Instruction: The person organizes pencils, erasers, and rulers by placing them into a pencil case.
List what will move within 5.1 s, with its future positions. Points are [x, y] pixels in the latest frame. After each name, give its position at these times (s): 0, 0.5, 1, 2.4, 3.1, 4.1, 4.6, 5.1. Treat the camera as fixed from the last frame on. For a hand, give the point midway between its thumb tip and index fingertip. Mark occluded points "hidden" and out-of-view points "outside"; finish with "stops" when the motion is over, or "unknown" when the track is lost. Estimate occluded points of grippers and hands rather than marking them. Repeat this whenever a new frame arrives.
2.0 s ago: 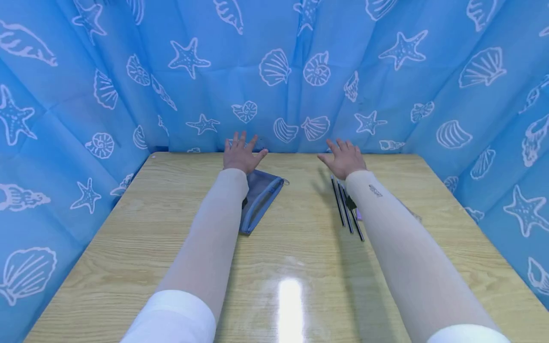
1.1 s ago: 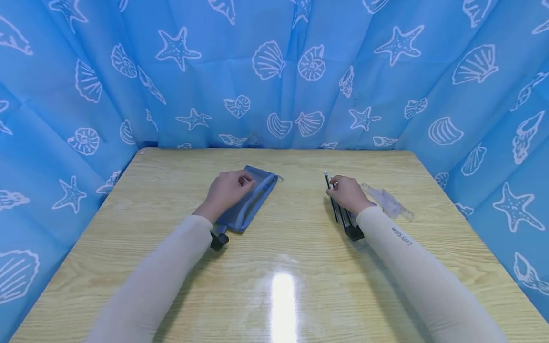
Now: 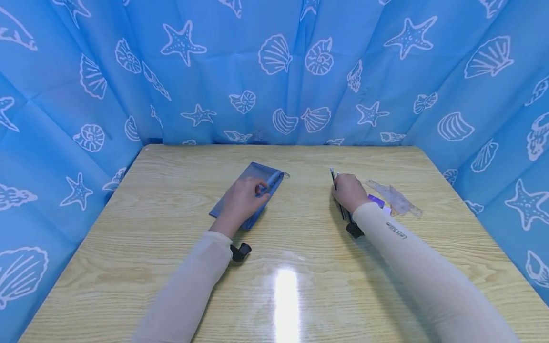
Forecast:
blue mesh pencil case: [252, 193] [252, 193] [250, 193] [260, 198] [261, 200] [262, 202] stops
dark pencil: [337, 194] [336, 193] [333, 193] [303, 197] [296, 204] [288, 203] [283, 205] [280, 206]
right hand: [340, 192] [340, 191] [339, 193] [307, 192] [300, 199] [292, 199] [289, 199] [286, 199]

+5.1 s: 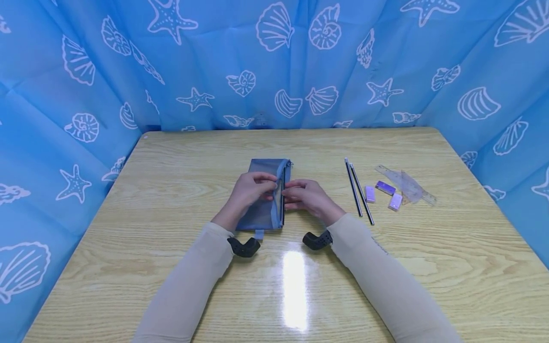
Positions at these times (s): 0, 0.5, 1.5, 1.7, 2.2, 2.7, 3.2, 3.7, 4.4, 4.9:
dark pencil: [353, 188] [353, 188] [352, 183] [352, 182] [351, 185] [350, 185] [343, 186] [338, 182] [330, 180] [320, 184]
right hand: [289, 190] [285, 190] [344, 169] [355, 173] [356, 182] [357, 186] [346, 182] [341, 175] [336, 174] [326, 178]

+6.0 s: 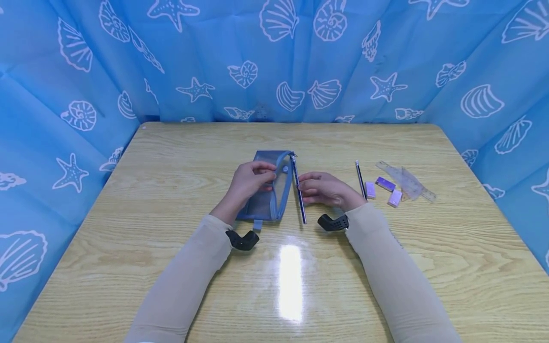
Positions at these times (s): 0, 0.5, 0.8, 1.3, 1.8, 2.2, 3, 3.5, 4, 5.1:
dark pencil: [298, 190] [292, 189] [288, 188] [283, 188] [282, 190] hidden hidden hidden hidden hidden
dark pencil: [362, 187] [362, 187] [362, 187] [362, 187] [362, 187] [362, 187] [365, 188] [361, 180] [358, 159] [341, 176]
right hand: [304, 184] [297, 182] [295, 180] [291, 182] [290, 183] [304, 175] [365, 177] [363, 176] [363, 161] [348, 159]

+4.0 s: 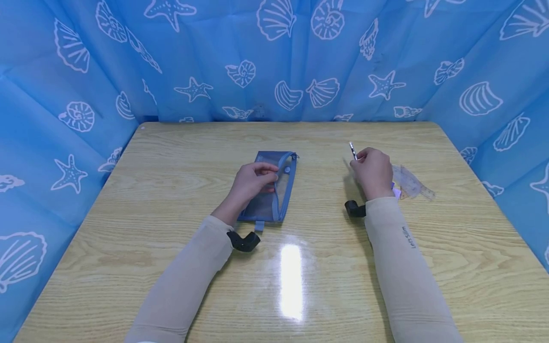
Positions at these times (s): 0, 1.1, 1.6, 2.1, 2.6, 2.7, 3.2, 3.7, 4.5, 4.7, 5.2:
dark pencil: [355, 157] [338, 175] [329, 181] [317, 182] [309, 181] [309, 182] [306, 183] [304, 188] [290, 189] [286, 189] [284, 188]
right hand: [362, 160] [346, 158] [338, 166] [324, 170] [315, 171] [315, 171] [311, 173] [309, 179] [296, 179] stops

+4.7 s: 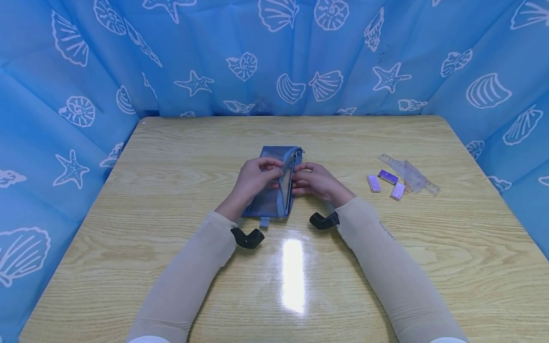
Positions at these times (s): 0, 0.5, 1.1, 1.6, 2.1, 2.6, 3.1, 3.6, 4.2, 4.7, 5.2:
dark purple eraser: [388, 176] [388, 176] [388, 176] [388, 176] [388, 176] [388, 176] [387, 176] [383, 173] [381, 171] [380, 166] [370, 161]
right hand: [298, 174] [296, 175] [304, 167] [338, 150] [372, 156] [393, 168] [392, 175] [387, 173] [386, 170] [382, 162] [373, 157]

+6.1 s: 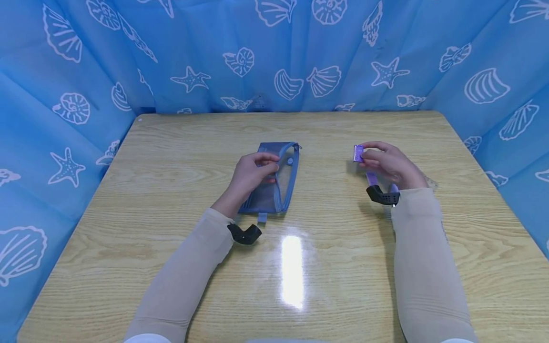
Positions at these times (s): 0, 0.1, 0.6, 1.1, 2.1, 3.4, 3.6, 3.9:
dark purple eraser: [359, 153] [356, 153] [337, 159] [318, 165] [283, 183] stops
right hand: [366, 150] [364, 150] [345, 156] [326, 163] [291, 181] [295, 176] [317, 163] [359, 156]

